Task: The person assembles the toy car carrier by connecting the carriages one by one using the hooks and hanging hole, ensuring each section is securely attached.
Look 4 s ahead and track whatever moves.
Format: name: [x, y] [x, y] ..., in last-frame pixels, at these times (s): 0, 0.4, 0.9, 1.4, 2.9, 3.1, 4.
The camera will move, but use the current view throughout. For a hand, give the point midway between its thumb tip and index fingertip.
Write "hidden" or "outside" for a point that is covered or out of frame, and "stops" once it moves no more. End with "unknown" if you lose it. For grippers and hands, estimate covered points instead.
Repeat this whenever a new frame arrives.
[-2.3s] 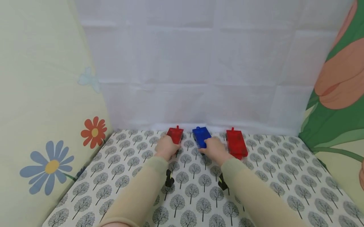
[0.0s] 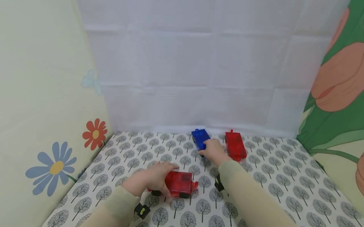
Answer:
blue toy carriage: [202, 141] [202, 141] [203, 147] [205, 149] [216, 179] [217, 180] [219, 186]
right hand: [189, 146] [192, 143] [196, 150] [200, 149] [212, 177] [213, 178] [216, 183]

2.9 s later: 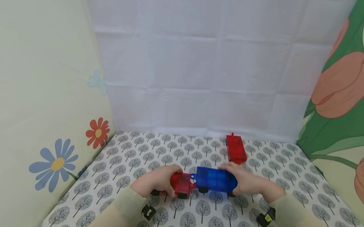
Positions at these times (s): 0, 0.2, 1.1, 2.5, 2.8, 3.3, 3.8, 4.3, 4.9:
blue toy carriage: [217, 180] [217, 181] [219, 187] stops
left hand: [168, 183] [168, 183] [168, 183] [200, 177] [210, 187] stops
right hand: [213, 178] [214, 180] [216, 184] [214, 187] [214, 187] [214, 187] [221, 165] [226, 152] [225, 151]

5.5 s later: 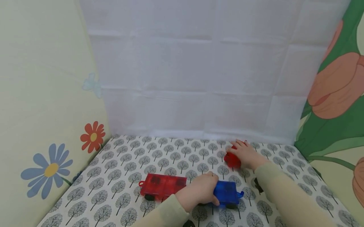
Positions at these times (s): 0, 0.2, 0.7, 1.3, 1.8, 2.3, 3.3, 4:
red toy carriage: [237, 154] [241, 157] [247, 163] [260, 171] [263, 185] [268, 193] [266, 195] [265, 196]
right hand: [220, 158] [220, 159] [223, 160] [232, 168] [235, 183] [240, 191] [237, 193] [237, 196]

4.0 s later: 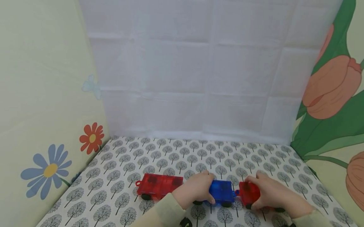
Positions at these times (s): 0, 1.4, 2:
blue toy carriage: [213, 191] [200, 190] [200, 190]
red toy carriage: [262, 194] [248, 194] [248, 193]
left hand: [203, 189] [190, 188] [190, 188]
right hand: [234, 195] [221, 193] [220, 193]

